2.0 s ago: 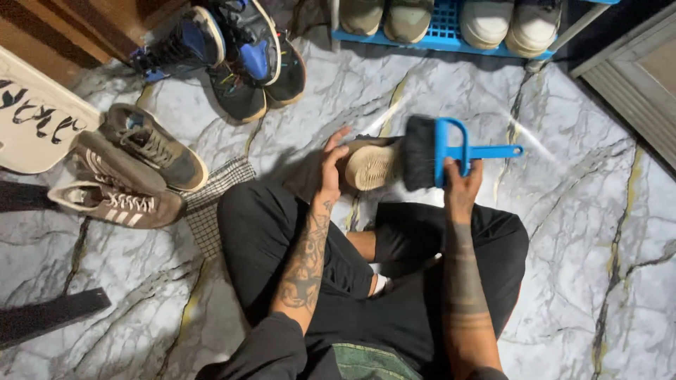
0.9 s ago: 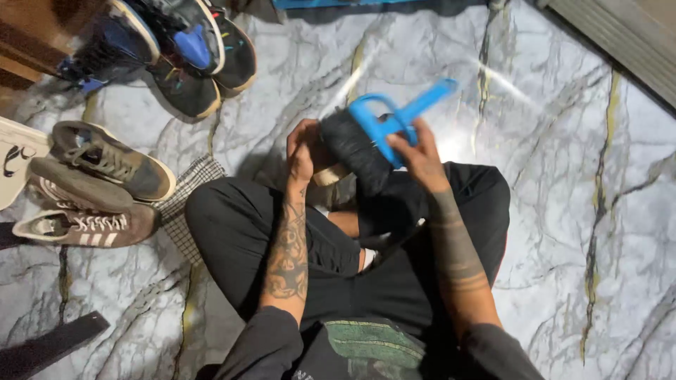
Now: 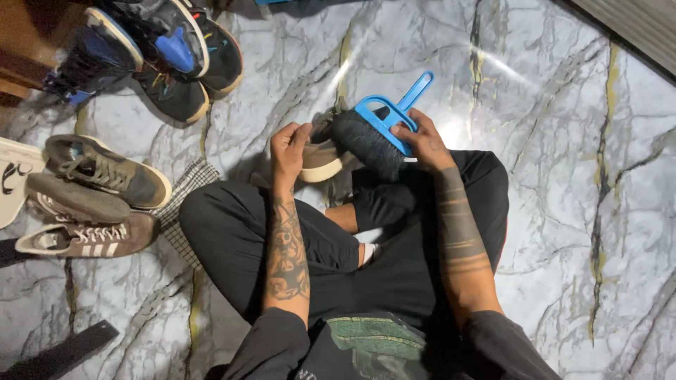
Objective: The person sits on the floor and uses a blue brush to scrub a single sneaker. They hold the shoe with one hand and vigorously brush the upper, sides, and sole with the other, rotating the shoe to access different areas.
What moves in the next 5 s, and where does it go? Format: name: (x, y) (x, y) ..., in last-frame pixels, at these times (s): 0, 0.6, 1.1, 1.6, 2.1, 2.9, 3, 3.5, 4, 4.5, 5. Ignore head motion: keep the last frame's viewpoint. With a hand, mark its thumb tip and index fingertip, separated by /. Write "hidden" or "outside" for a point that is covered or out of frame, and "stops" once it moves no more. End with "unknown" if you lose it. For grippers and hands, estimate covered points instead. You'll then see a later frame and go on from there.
brown and olive sneaker with white swoosh: (325, 153) (342, 141) (342, 135) (339, 149) (336, 153) (335, 138) (344, 133) (332, 117) (325, 124) (336, 106) (321, 125)
blue hand brush with black bristles: (380, 130) (435, 102) (447, 101) (401, 115) (407, 119) (391, 115) (428, 105) (440, 101) (383, 105) (350, 130) (372, 128)
left hand: (308, 125)/(306, 144) (291, 118)/(299, 144) (289, 119)/(294, 144) (312, 129)/(301, 149) (306, 151)/(277, 155) (327, 150)/(304, 119) (319, 143)/(296, 119) (324, 145)/(285, 113) (329, 139)/(302, 115) (322, 136)/(288, 104) (318, 141)/(299, 109)
right hand: (393, 130)/(404, 124) (433, 108)/(445, 102) (444, 104)/(457, 107) (407, 117)/(417, 115) (415, 124)/(426, 121) (397, 121)/(406, 122) (433, 108)/(447, 107) (430, 109)/(440, 110) (381, 117)/(387, 118) (350, 152)/(362, 149) (365, 145)/(369, 151)

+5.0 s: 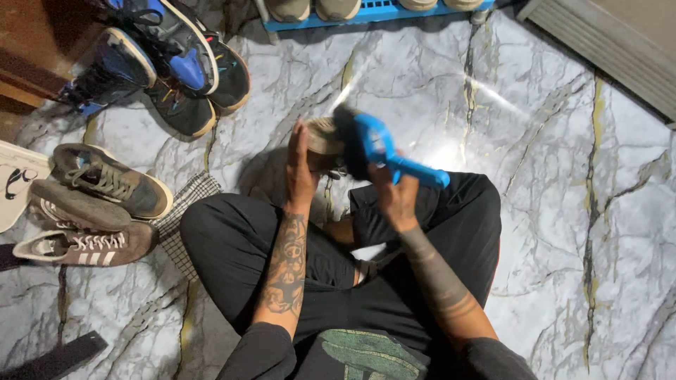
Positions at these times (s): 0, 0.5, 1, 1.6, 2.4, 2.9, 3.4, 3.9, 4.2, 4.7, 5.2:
brown and olive sneaker with white swoosh: (325, 142) (332, 140) (343, 142) (344, 146) (331, 147) (324, 145) (328, 164) (342, 163) (319, 181) (327, 171) (340, 157)
blue hand brush with black bristles: (374, 147) (399, 130) (421, 119) (398, 120) (378, 122) (385, 129) (388, 133) (412, 137) (361, 156) (375, 144) (396, 133)
left hand: (321, 158)/(306, 127) (300, 146)/(291, 130) (309, 145)/(305, 131) (314, 145)/(313, 131) (312, 145)/(311, 130) (304, 163)/(301, 126) (300, 150)/(295, 132) (301, 154)/(310, 153) (303, 148)/(306, 161) (313, 143)/(314, 165) (326, 147)/(314, 167)
right hand: (366, 163)/(370, 169) (397, 146)/(405, 143) (417, 137)/(424, 135) (395, 130)/(403, 126) (381, 129)/(390, 124) (390, 138)/(402, 141) (390, 139)/(399, 141) (418, 140)/(425, 144) (363, 165)/(375, 167) (378, 152)/(388, 154) (400, 142)/(407, 146)

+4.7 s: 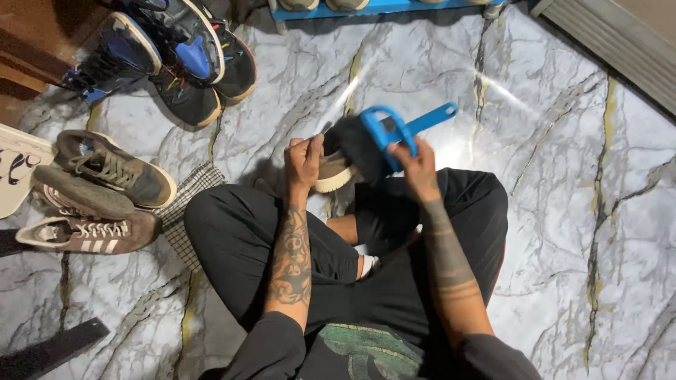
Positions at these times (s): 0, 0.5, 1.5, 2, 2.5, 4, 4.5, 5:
brown and olive sneaker with white swoosh: (334, 166) (347, 152) (339, 156) (335, 153) (360, 143) (363, 142) (345, 140) (371, 127)
blue hand brush with black bristles: (382, 139) (404, 129) (393, 137) (384, 133) (447, 124) (468, 123) (404, 125) (352, 145)
left hand: (320, 137)/(320, 159) (333, 141)/(321, 161) (319, 146)/(303, 152) (323, 162)/(308, 166) (329, 161)/(314, 133) (330, 150)/(319, 126) (324, 148)/(310, 129) (314, 142)/(307, 129)
right hand: (386, 148)/(395, 150) (407, 138)/(414, 142) (395, 143)/(403, 143) (387, 141)/(394, 137) (441, 129)/(450, 136) (463, 141)/(471, 141) (403, 133)/(409, 136) (358, 161)/(368, 161)

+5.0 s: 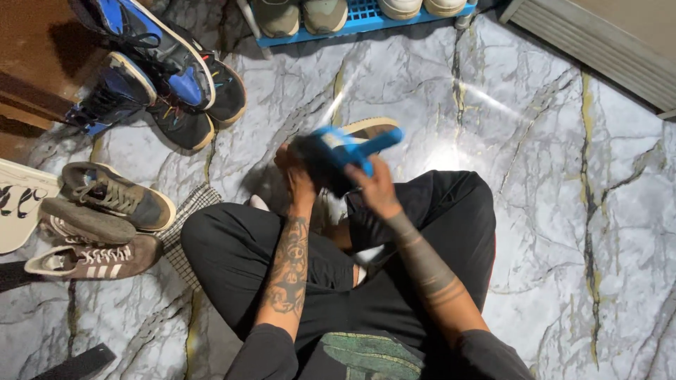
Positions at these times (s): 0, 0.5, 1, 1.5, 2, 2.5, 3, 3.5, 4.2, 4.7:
brown and olive sneaker with white swoosh: (354, 135) (359, 137) (350, 147) (349, 145) (338, 151) (355, 137) (365, 138) (349, 152) (361, 141) (354, 153)
blue hand brush with black bristles: (340, 155) (327, 160) (415, 129) (442, 124) (390, 125) (323, 160) (339, 146) (390, 128) (345, 147) (400, 125)
left hand: (301, 153)/(294, 142) (318, 165)/(306, 149) (318, 165)/(301, 144) (319, 172)/(300, 143) (318, 170)/(299, 144) (320, 172)/(302, 159) (321, 174)/(305, 145) (326, 167)/(311, 143) (333, 172)/(305, 141) (330, 163)/(317, 142)
right hand: (347, 170)/(357, 169) (349, 179)/(348, 164) (417, 144)/(414, 146) (436, 146)/(444, 138) (390, 140)/(397, 134) (345, 183)/(346, 163) (358, 178)/(354, 159) (397, 158)/(395, 153) (363, 182)/(363, 164) (406, 152)/(406, 147)

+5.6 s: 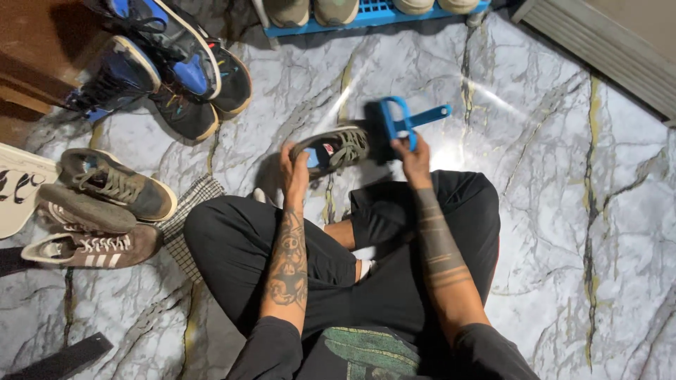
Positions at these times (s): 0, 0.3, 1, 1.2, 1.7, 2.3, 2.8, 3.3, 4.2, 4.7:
brown and olive sneaker with white swoosh: (336, 150) (338, 149) (341, 136) (345, 132) (351, 134) (343, 149) (339, 150) (334, 152) (364, 136) (357, 135)
blue hand brush with black bristles: (395, 126) (393, 129) (397, 135) (353, 140) (352, 147) (400, 116) (380, 123) (378, 128) (359, 152) (364, 147)
left hand: (306, 150)/(296, 143) (310, 144)/(307, 148) (302, 140)/(327, 158) (306, 147)/(324, 162) (310, 148)/(320, 166) (314, 137)/(315, 152) (316, 141)/(317, 150) (321, 141)/(318, 151) (311, 135)/(317, 143) (310, 138)/(317, 141)
right hand: (393, 142)/(400, 141) (390, 146)/(400, 150) (398, 159)/(402, 155) (363, 157)/(364, 153) (361, 163)/(367, 161) (397, 132)/(404, 133) (383, 139)/(386, 138) (382, 142)/(387, 144) (364, 171)/(369, 164) (368, 161)/(373, 160)

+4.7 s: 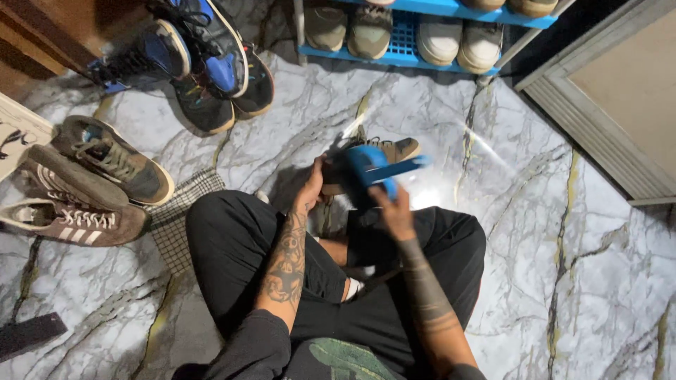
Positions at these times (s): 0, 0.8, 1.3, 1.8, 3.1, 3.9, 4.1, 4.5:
brown and olive sneaker with white swoosh: (364, 161) (369, 168) (366, 171) (360, 163) (364, 166) (372, 161) (376, 163) (378, 168)
blue hand brush with black bristles: (370, 174) (453, 158) (447, 162) (421, 161) (413, 164) (431, 161) (437, 164) (444, 160)
left hand: (321, 156)/(325, 160) (333, 162)/(333, 175) (334, 165)/(330, 159) (342, 180)/(339, 153) (365, 174)/(368, 169) (364, 170)/(371, 169) (360, 170)/(367, 170) (367, 179)/(373, 180)
right hand: (372, 188)/(376, 188) (444, 168)/(448, 174) (438, 171)/(443, 181) (418, 172)/(428, 182) (413, 179)/(425, 188) (425, 173)/(436, 186) (431, 173)/(439, 183) (439, 169)/(445, 178)

